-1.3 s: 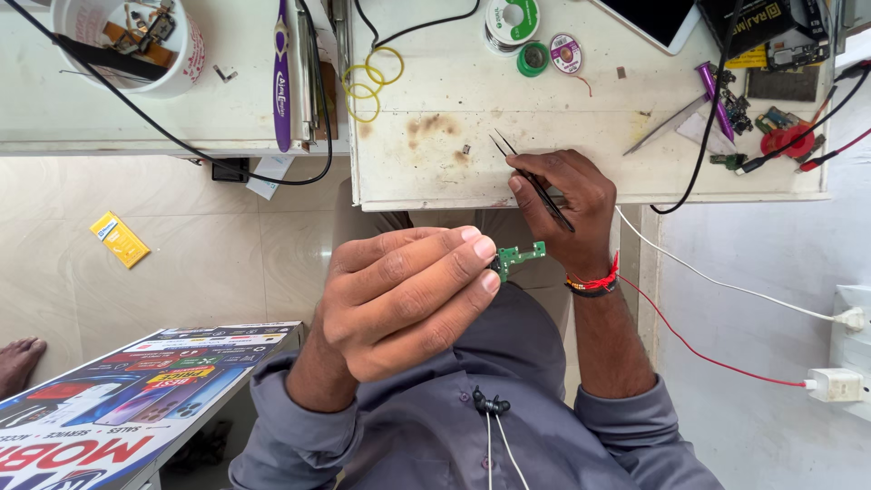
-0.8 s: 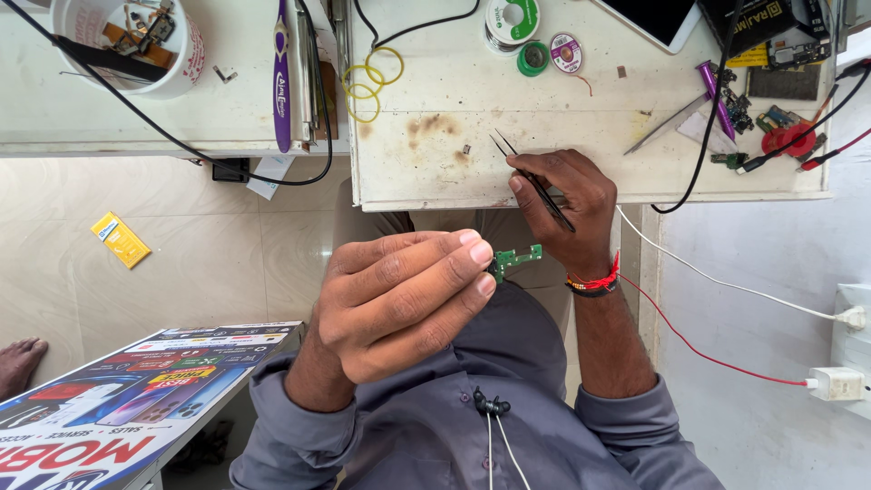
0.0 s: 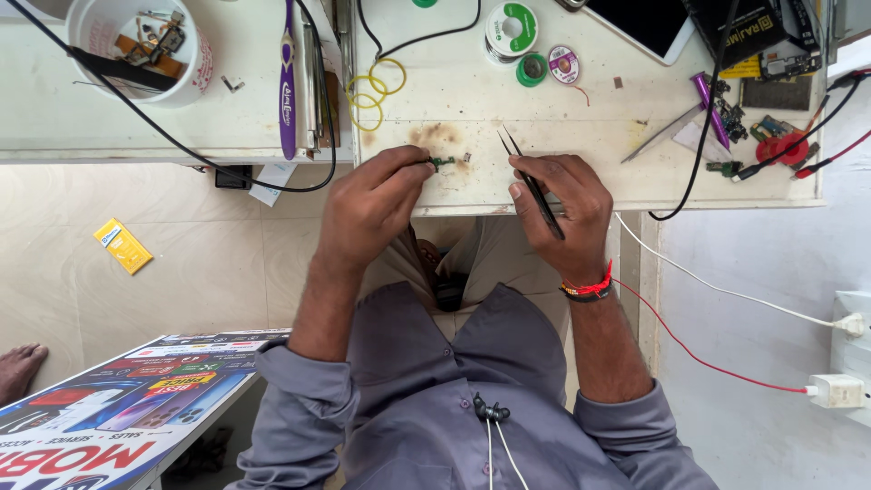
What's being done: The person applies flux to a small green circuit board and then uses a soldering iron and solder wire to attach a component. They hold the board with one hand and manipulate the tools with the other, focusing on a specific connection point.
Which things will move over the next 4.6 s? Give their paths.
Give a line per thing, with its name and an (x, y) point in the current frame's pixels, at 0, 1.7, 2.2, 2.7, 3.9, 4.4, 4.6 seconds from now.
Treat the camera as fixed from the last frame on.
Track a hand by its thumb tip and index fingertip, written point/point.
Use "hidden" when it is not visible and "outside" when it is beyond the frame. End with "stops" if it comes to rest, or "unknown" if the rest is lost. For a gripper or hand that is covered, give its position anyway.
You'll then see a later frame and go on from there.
black tweezers: (533, 186) (511, 154) (532, 99) stops
flux syringe: hidden hidden hidden (550, 22) (559, 121) (537, 135) (537, 140)
left hand: (421, 174)/(424, 168) (435, 182)/(416, 149) (439, 181)/(420, 156) (443, 178)/(427, 159) (448, 181)/(430, 160) (443, 184)/(429, 162) (441, 184)/(429, 161)
right hand: (514, 183)/(515, 159) (493, 193)/(508, 138) (436, 8)/outside outside (607, 107)/(606, 64) (627, 100)/(563, 131) (627, 109)/(564, 139)

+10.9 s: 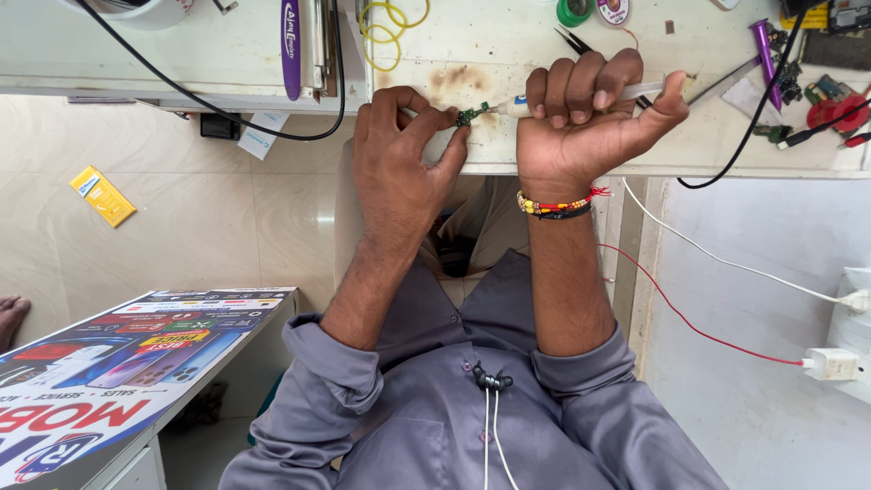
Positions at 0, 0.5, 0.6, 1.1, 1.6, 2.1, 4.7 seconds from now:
left hand: (463, 137)/(448, 118) (462, 137)/(449, 118) (463, 135)/(448, 118) (464, 136)/(449, 117) (460, 136)/(447, 117) (459, 138)/(446, 116) (465, 125)/(448, 93)
right hand: (687, 83)/(604, 106) (694, 82)/(607, 106) (693, 85)/(608, 106) (694, 84)/(612, 107) (691, 87)/(605, 108) (682, 83)/(600, 106) outside

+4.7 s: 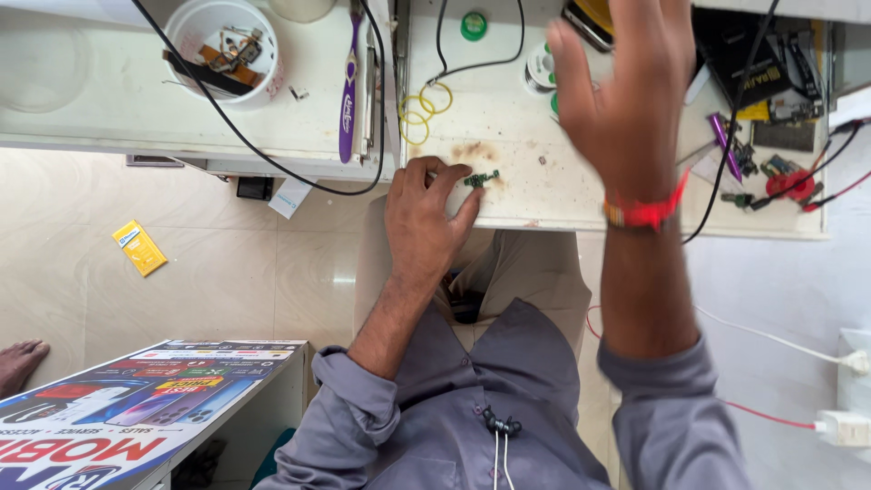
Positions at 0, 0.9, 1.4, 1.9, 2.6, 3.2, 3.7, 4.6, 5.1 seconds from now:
soldering iron: hidden hidden hidden hidden (435, 271) (645, 268) (634, 316) (658, 304) (603, 270)
purple and white solder wick spool: (595, 101) (595, 101) (595, 101) (595, 101) (595, 101) (595, 101) (596, 111) (497, 136) (461, 184)
right hand: (565, 43)/(586, 38) (559, 280)/(558, 275) (579, 304)/(581, 300) (609, 274)/(611, 267) (577, 226)/(575, 212) (629, 254)/(647, 243) (617, 295)/(630, 287) (637, 295)/(656, 278) (585, 251)/(598, 226)

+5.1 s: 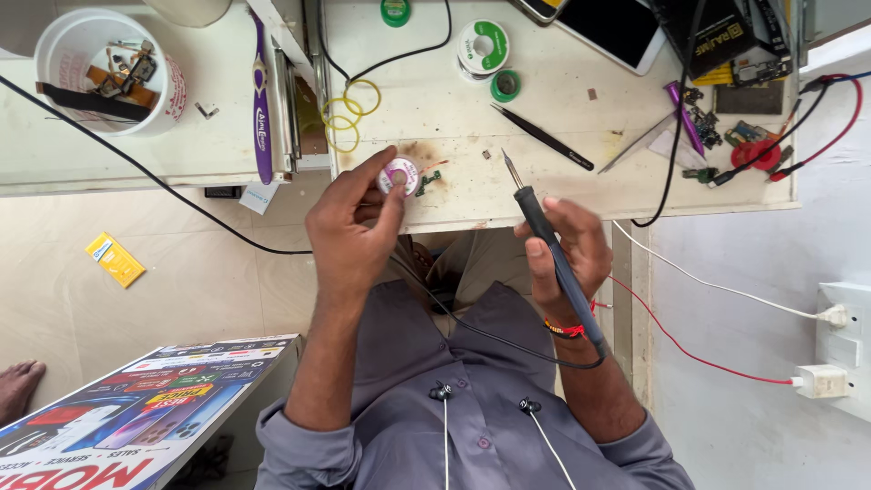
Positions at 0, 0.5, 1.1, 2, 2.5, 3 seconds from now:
soldering iron: (554, 252) (516, 262) (511, 266) stops
purple and white solder wick spool: (399, 178) (399, 203) (411, 214) (406, 206) stops
left hand: (399, 185)/(386, 150) (408, 216)/(392, 180) (434, 234)/(401, 193) (422, 223)/(395, 186) stops
right hand: (533, 235)/(546, 205) (491, 248)/(502, 223) (485, 249)/(497, 231) (483, 249)/(497, 234) stops

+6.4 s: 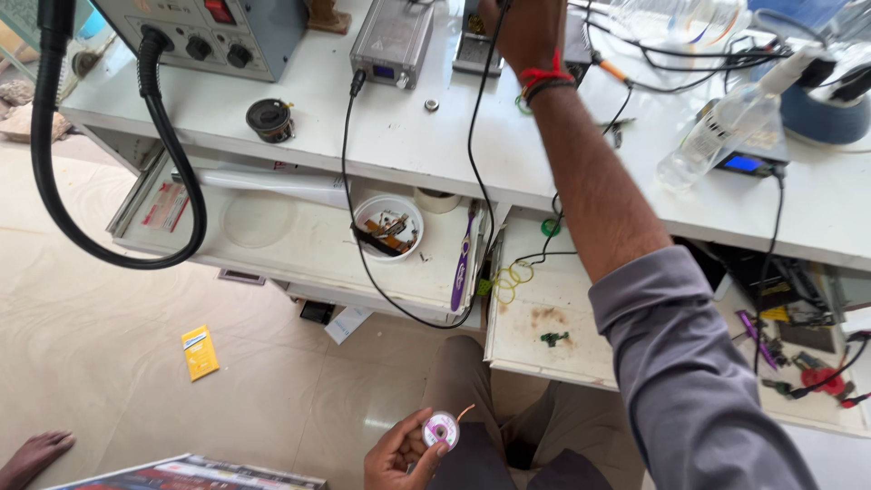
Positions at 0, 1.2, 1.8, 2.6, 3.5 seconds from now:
soldering iron: (501, 11) (500, 9) (537, 23) (759, 423) (683, 487)
purple and white solder wick spool: (440, 431) (435, 434) (442, 439) (381, 400) (495, 372)
left hand: (440, 447)/(425, 414) (437, 447)/(424, 415) (445, 451)/(431, 417) (382, 419)/(363, 382) (501, 395)/(483, 347)
right hand: outside (473, 6)/(489, 12) (542, 2)/(540, 17) (771, 455)/(756, 407) outside/(683, 478)

